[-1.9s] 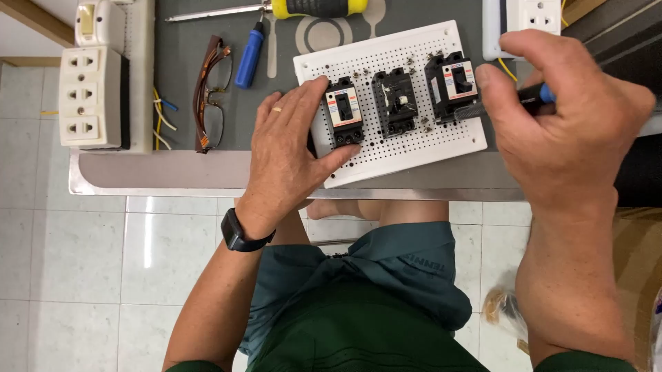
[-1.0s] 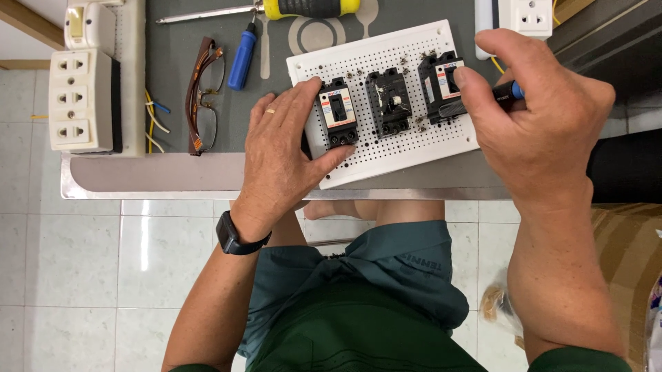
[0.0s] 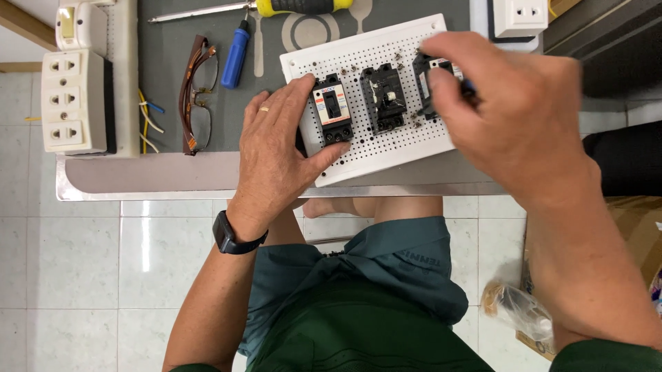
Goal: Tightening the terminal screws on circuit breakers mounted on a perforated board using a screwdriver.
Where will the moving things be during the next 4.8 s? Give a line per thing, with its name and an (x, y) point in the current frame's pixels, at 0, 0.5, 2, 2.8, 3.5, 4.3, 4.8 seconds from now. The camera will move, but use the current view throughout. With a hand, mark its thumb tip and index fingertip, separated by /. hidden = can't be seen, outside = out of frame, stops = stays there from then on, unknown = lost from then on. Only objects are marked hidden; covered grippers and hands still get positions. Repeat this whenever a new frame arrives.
black and blue screwdriver: (461, 91) (452, 84) (452, 73) (455, 75) (454, 85) (462, 83) (448, 89)
right hand: (447, 61)/(430, 53) (450, 71)/(426, 39) (431, 61)/(436, 23) (444, 70)/(426, 23) (462, 84)/(427, 29) (470, 83)/(439, 31) (458, 87)/(419, 28)

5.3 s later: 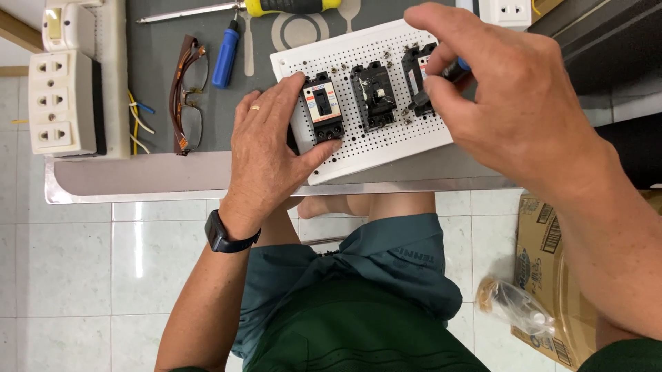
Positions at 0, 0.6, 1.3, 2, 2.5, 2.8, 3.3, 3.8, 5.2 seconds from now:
black and blue screwdriver: (446, 75) (457, 74) (453, 75) (461, 72) (458, 76) (500, 68) (493, 80) (496, 72) (482, 60)
right hand: (439, 72)/(413, 21) (454, 65)/(427, 13) (445, 69)/(425, 18) (453, 59)/(435, 17) (455, 67)/(431, 26) (494, 49)/outside (497, 66)/(475, 22) (484, 56)/(480, 11) (487, 55)/outside

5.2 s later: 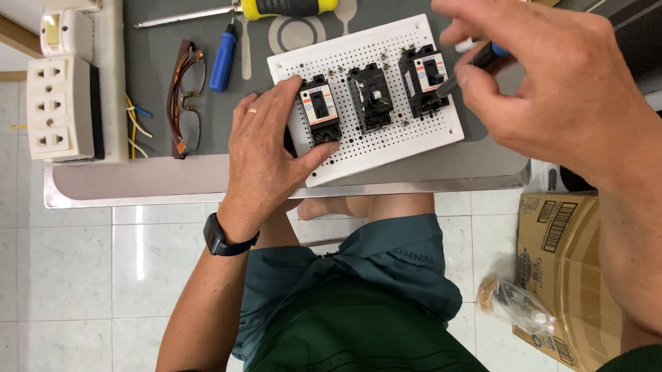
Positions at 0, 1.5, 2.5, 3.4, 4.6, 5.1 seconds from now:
black and blue screwdriver: (478, 62) (485, 59) (480, 60) (469, 90) (472, 95) (465, 101)
white perforated board with circuit breakers: (366, 99) (365, 100) (366, 100) (367, 108) (373, 112) (372, 111)
right hand: (483, 58)/(436, 3) (458, 39)/(467, 24) (481, 57)/(460, 0) (457, 97)/(441, 39) (464, 75)/(439, 54) (454, 99)/(431, 68)

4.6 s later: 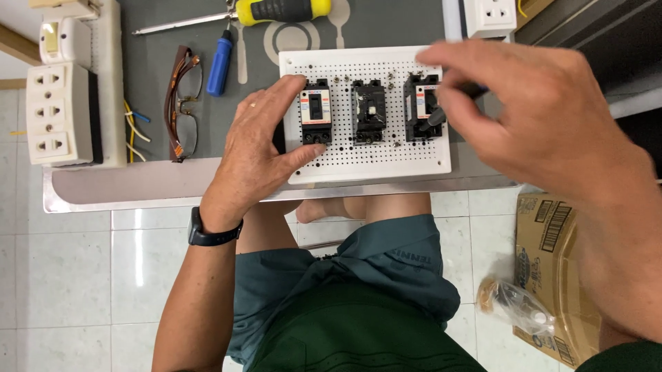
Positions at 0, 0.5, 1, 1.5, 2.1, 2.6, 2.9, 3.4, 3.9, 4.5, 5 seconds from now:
black and blue screwdriver: (460, 96) (453, 102) (455, 100) (461, 90) (462, 87) (450, 104) (453, 100) (465, 92) (450, 106) (451, 107) (462, 85)
left hand: (323, 149)/(301, 79) (322, 145)/(298, 79) (322, 146)/(299, 82) (319, 146)/(286, 70) (321, 149)/(296, 80) stops
right hand: (451, 77)/(427, 57) (443, 100)/(420, 70) (451, 96)/(424, 64) (441, 83)/(431, 46) (432, 91)/(430, 40) (456, 102)/(412, 75) (456, 94)/(418, 70) (441, 77)/(439, 53) (450, 107)/(410, 75) (441, 100)/(414, 78) (463, 67)/(433, 39)

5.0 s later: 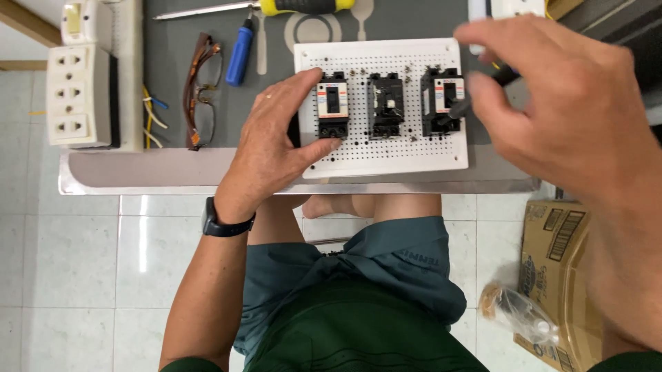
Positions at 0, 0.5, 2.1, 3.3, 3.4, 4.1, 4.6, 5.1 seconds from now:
black and blue screwdriver: (490, 84) (476, 101) (486, 96) (496, 98) (501, 100) (480, 91) (494, 96) (483, 97)
right hand: (492, 65)/(463, 35) (444, 114)/(437, 66) (483, 85)/(459, 53) (478, 105)/(500, 87) (469, 110)/(507, 93) (459, 93)/(443, 49) (477, 90)/(461, 54) (456, 87)/(457, 42)

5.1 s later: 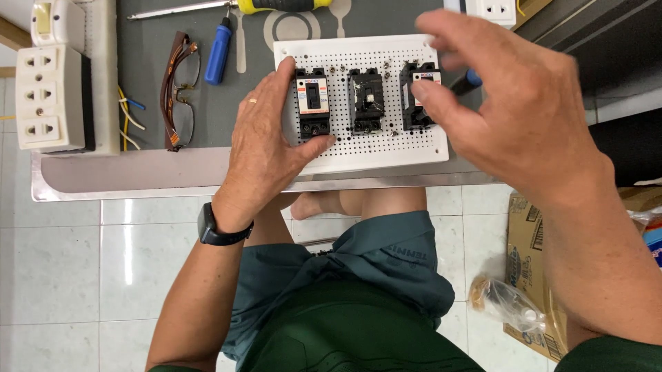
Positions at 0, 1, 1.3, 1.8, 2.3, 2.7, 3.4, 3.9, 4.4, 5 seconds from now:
right hand: (430, 78)/(428, 33) (444, 80)/(432, 28) (434, 85)/(425, 33) (439, 85)/(419, 41) (449, 80)/(435, 41) (448, 84)/(427, 44) (451, 85)/(428, 43) (444, 94)/(432, 38) (437, 74)/(445, 31) (435, 60)/(445, 53)

